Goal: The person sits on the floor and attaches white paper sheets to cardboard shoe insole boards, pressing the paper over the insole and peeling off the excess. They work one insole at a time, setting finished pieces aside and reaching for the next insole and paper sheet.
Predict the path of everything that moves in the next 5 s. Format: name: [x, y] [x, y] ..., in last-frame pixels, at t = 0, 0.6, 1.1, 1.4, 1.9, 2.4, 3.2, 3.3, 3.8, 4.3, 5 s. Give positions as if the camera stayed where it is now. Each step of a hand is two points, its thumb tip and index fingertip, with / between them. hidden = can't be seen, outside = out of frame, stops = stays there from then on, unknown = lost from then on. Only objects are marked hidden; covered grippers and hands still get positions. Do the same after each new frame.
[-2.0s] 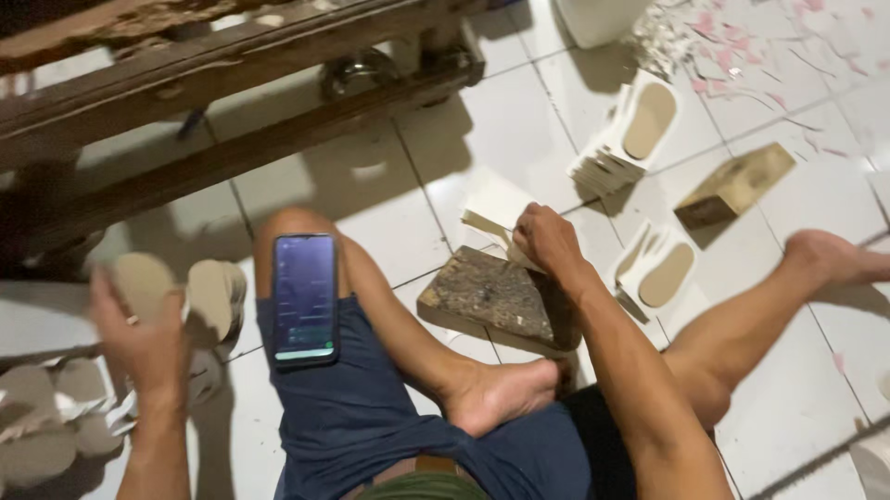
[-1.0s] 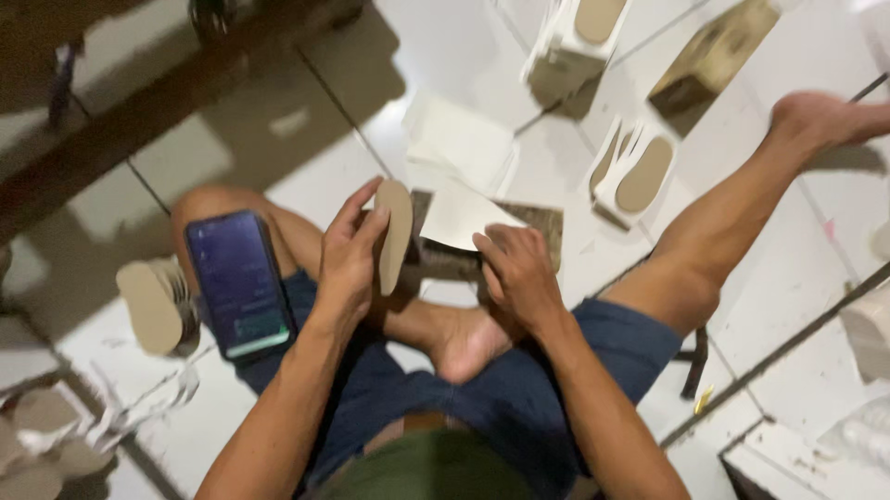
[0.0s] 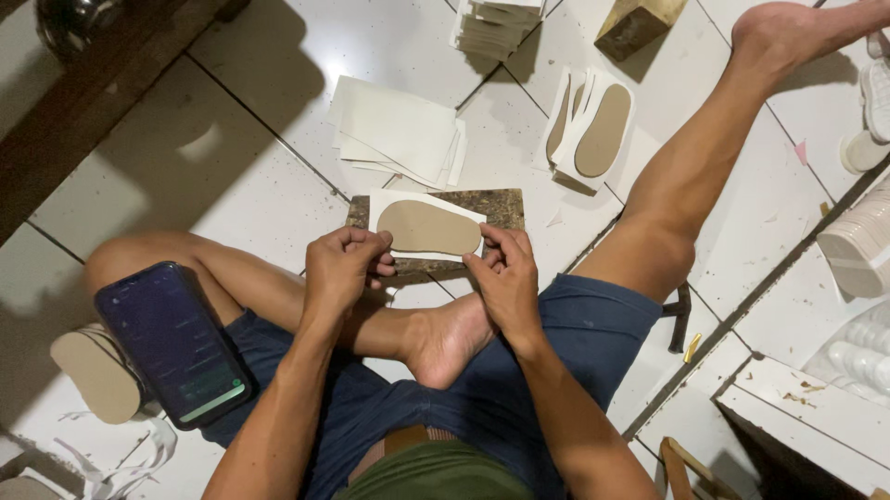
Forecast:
tan cardboard insole: [430, 228] [434, 224] hidden hidden hidden [427, 249] [440, 212] [442, 208] hidden hidden hidden
white paper sheet: [427, 224] [429, 220] [438, 275] [440, 294] [434, 305] [418, 303] [421, 222] [403, 225] [453, 221] [448, 232] [431, 306]
left hand: [386, 234]/[381, 243] [440, 276]/[431, 221] [408, 271]/[412, 255] [396, 272]/[398, 269] [400, 250]/[404, 245] [425, 305]/[408, 233] [401, 284]/[398, 236] [401, 283]/[401, 234] [384, 290]/[398, 258] [407, 287]/[414, 244] [401, 279]/[404, 271]
right hand: [467, 259]/[478, 229] [469, 252]/[477, 219] [462, 252]/[457, 246] [469, 262]/[459, 259] [451, 275]/[446, 276] [440, 288]/[441, 279] [467, 219]/[465, 208] [436, 248]/[433, 232] [357, 255]/[351, 194] [532, 176]/[512, 152] [457, 278]/[452, 275]

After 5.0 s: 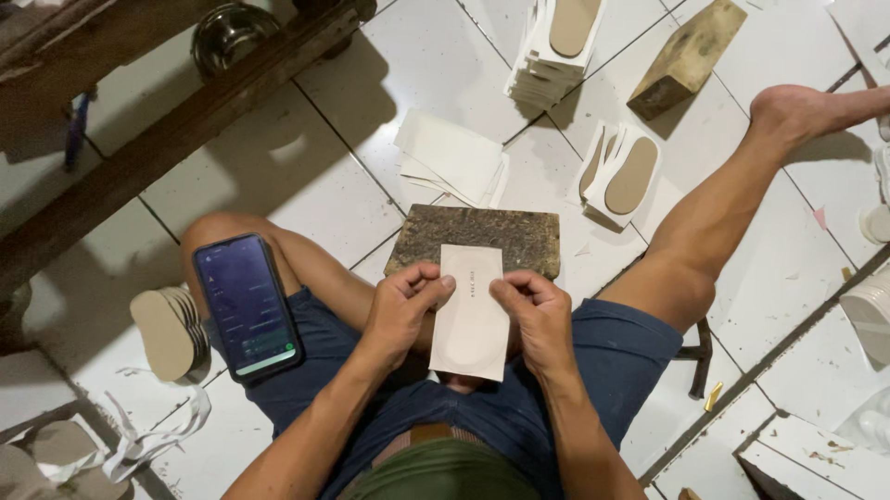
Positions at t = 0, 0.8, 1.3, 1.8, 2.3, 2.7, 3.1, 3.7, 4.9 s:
tan cardboard insole: hidden hidden [504, 260] [541, 254] [623, 183] stops
white paper sheet: [470, 312] [479, 302] [502, 260] [541, 247] [623, 181] stops
tan cardboard insole: [161, 336] [161, 336] [161, 336] [161, 336] [159, 321] [157, 308] outside [222, 285] [407, 257]
white paper sheet: [451, 156] [451, 156] [451, 156] [451, 156] [451, 156] [451, 156] [432, 137] [435, 139] [470, 216]
left hand: [449, 280]/[452, 274] [453, 263]/[459, 263] [461, 300]/[485, 288] [430, 284]/[433, 256] unknown
right hand: [499, 285]/[494, 283] [520, 268]/[511, 271] [535, 273]/[520, 264] [560, 278]/[557, 272] [630, 207]/[659, 191] [490, 176]/[502, 146] [454, 183]/[466, 156] [454, 176]/[460, 157] [497, 252]/[494, 235]

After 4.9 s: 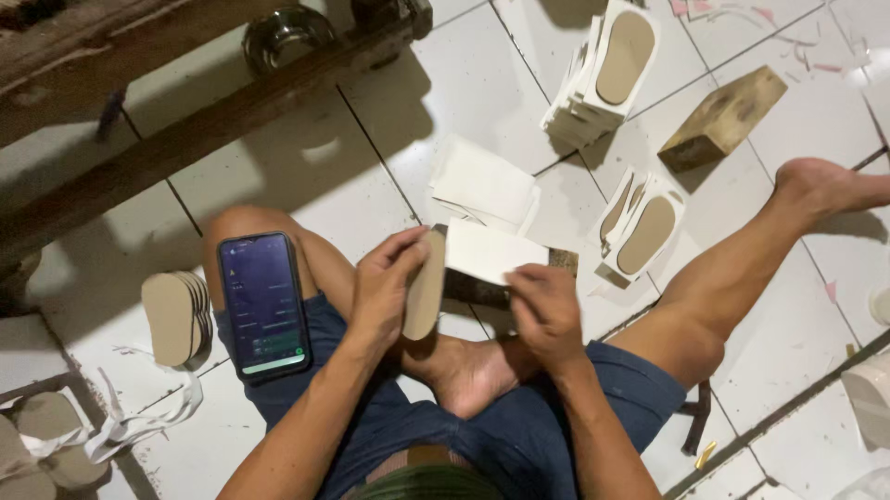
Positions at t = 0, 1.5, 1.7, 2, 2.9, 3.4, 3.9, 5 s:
tan cardboard insole: [424, 285] [481, 266] hidden hidden hidden hidden hidden [500, 307]
white paper sheet: [494, 253] [478, 267] [481, 312] [498, 356] [500, 293] [513, 280] [511, 283] [497, 307]
left hand: [427, 253]/[433, 236] [469, 312]/[460, 319] [454, 300]/[455, 290] [465, 320]/[470, 319] [450, 279]/[449, 259] [460, 346]/[476, 313] [453, 332]/[482, 292] [485, 319]/[489, 296]
right hand: [514, 292]/[514, 274] [490, 315]/[499, 272] [507, 331]/[504, 317] [523, 328]/[516, 327] [532, 302]/[539, 286] [445, 329]/[452, 288] [555, 243]/[558, 205] [543, 337]/[525, 322]

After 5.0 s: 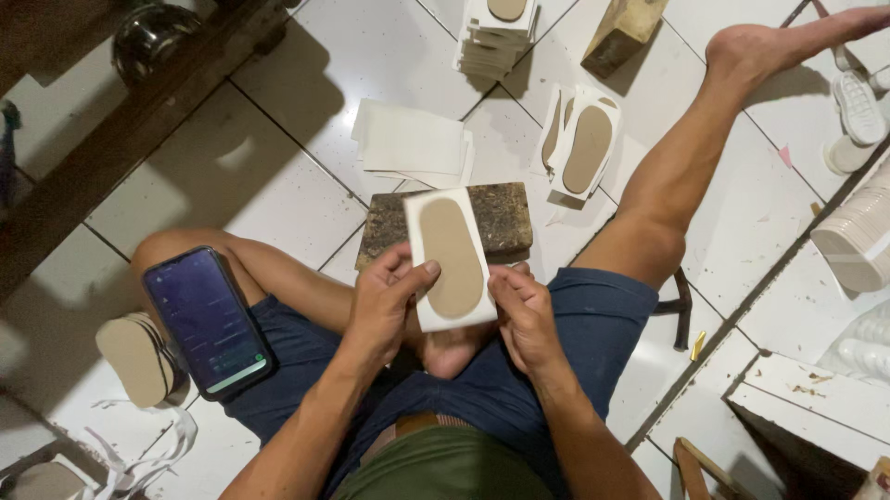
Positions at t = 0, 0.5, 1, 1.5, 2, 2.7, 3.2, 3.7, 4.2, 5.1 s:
tan cardboard insole: [451, 257] [449, 283] [448, 308] [639, 149] [592, 138] stops
white paper sheet: [449, 258] [459, 279] [449, 316] [638, 151] [590, 136] stops
tan cardboard insole: [132, 362] [132, 362] [132, 362] [132, 362] [132, 362] [137, 327] [82, 373] [344, 326] [406, 301] [439, 235]
white paper sheet: [410, 137] [410, 137] [410, 137] [410, 137] [410, 137] [410, 137] [390, 133] [395, 135] [401, 128] [432, 215]
left hand: [433, 271]/[433, 248] [423, 274]/[431, 264] [429, 327]/[437, 298] [422, 314]/[425, 291] [120, 325]/[119, 310] [145, 328]/[90, 329] [41, 370]/outside [323, 307]/[318, 271] [397, 277]/[394, 250] [395, 240]/[391, 250]
right hand: [498, 274]/[479, 264] [480, 299]/[473, 293] [488, 318]/[475, 316] [652, 195]/[650, 186] [550, 157]/[563, 131] [426, 165]/[419, 144] [427, 162]/[425, 153] [419, 161]/[423, 149] [417, 155]/[416, 149] [476, 244]/[481, 223]

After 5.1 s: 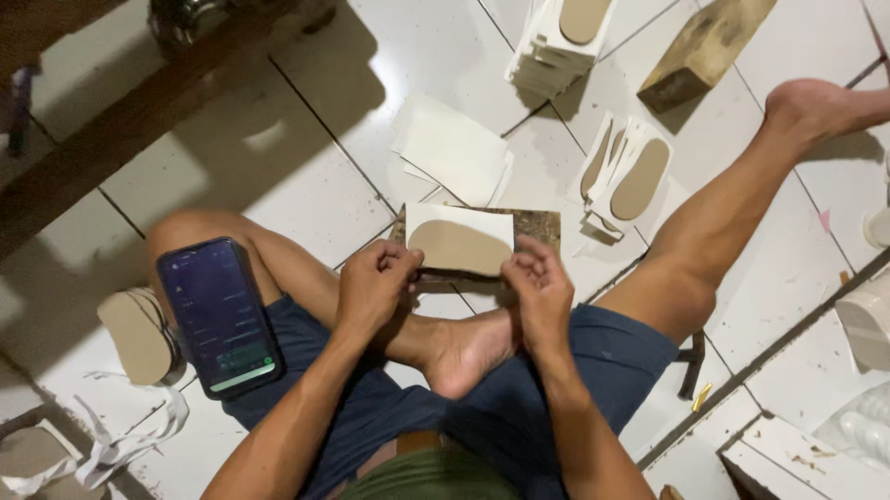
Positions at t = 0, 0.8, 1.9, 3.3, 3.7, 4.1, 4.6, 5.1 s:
white paper sheet: [460, 233] [460, 235] [472, 298] [464, 321] [460, 290] [466, 284] [470, 269] [479, 239]
left hand: [419, 253]/[412, 262] [426, 249]/[419, 263] [449, 279]/[452, 269] [441, 281]/[446, 275] [411, 246]/[415, 241] [452, 305]/[451, 283] [442, 280]/[445, 277] [436, 297]/[442, 251]
right hand: [500, 269]/[508, 247] [498, 259]/[511, 234] [503, 275]/[497, 268] [490, 300]/[493, 281] [486, 311]/[491, 288] [511, 266]/[513, 249] [495, 285]/[493, 281] [475, 288]/[468, 279]

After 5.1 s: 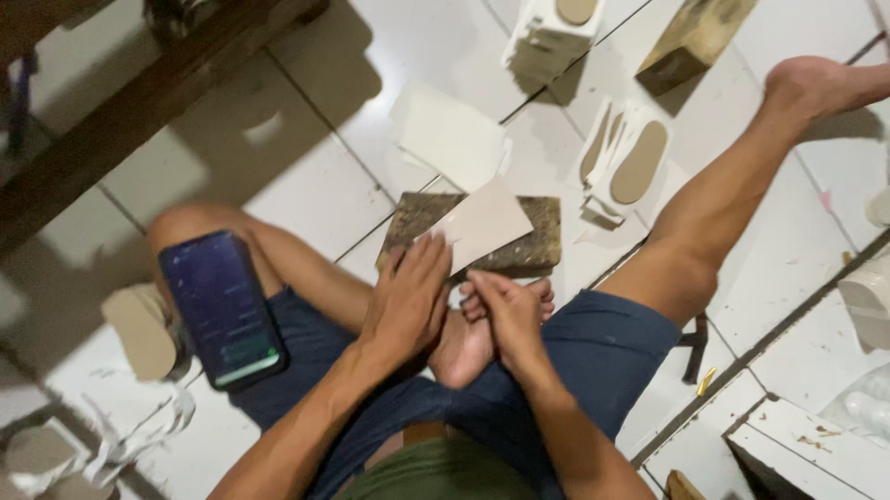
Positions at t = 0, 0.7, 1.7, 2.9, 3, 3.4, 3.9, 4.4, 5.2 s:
tan cardboard insole: hidden hidden [475, 303] [640, 162] [635, 160] [617, 143] [601, 140] stops
white paper sheet: [480, 225] [463, 243] [479, 297] [640, 157] [637, 156] [620, 139] [600, 137] stops
tan cardboard insole: [139, 333] [139, 333] [139, 333] hidden hidden hidden hidden [151, 306] [115, 284]
left hand: [438, 285]/[443, 238] [421, 297]/[444, 258] [453, 275]/[453, 270] [634, 166]/[602, 125] [646, 157]/[609, 118] [632, 139]/[588, 98] [112, 283]/[107, 261] [146, 302]/[104, 287] [132, 279]/[55, 271]
right hand: [477, 276]/[470, 267] [465, 223]/[456, 171] [504, 301]/[500, 293] [647, 141]/[658, 134] [650, 139]/[651, 127] [660, 122]/[656, 125] [482, 193]/[489, 164] [466, 200]/[473, 178] [456, 202]/[464, 187]

